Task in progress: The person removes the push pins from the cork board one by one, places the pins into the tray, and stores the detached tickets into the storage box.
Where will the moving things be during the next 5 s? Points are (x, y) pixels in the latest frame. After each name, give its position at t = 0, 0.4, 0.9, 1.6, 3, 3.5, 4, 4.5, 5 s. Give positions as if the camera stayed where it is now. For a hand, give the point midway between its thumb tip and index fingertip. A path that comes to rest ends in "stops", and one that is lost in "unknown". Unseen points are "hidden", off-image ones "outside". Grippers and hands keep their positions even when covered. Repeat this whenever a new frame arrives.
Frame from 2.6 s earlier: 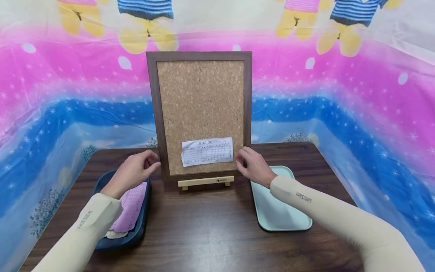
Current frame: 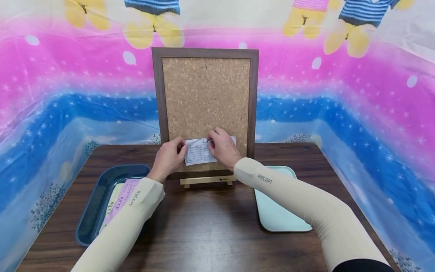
white paper ticket: (209, 150) (209, 151) (209, 151) (205, 147) (165, 156) (137, 166) (124, 180) (114, 189) (118, 193)
small clear push pin: (210, 141) hidden hidden (218, 147) hidden (269, 167) (271, 174) (272, 185) hidden
left hand: (185, 146) (184, 147) (184, 146) (180, 143) (139, 145) (111, 155) (95, 172) (88, 185) (95, 194)
right hand: (206, 142) (206, 142) (206, 143) (212, 147) (249, 156) (257, 164) (260, 172) (264, 183) (263, 186)

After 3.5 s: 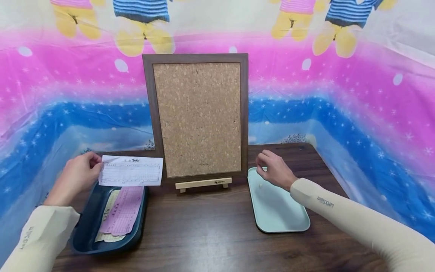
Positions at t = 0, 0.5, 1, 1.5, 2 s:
white paper ticket: (131, 171) (119, 186) (109, 195) (113, 199) (119, 201)
small clear push pin: (263, 168) (265, 175) (267, 186) hidden hidden
left hand: (104, 161) (90, 178) (83, 192) (90, 201) (107, 217)
right hand: (251, 166) (254, 174) (259, 184) (258, 187) (256, 188)

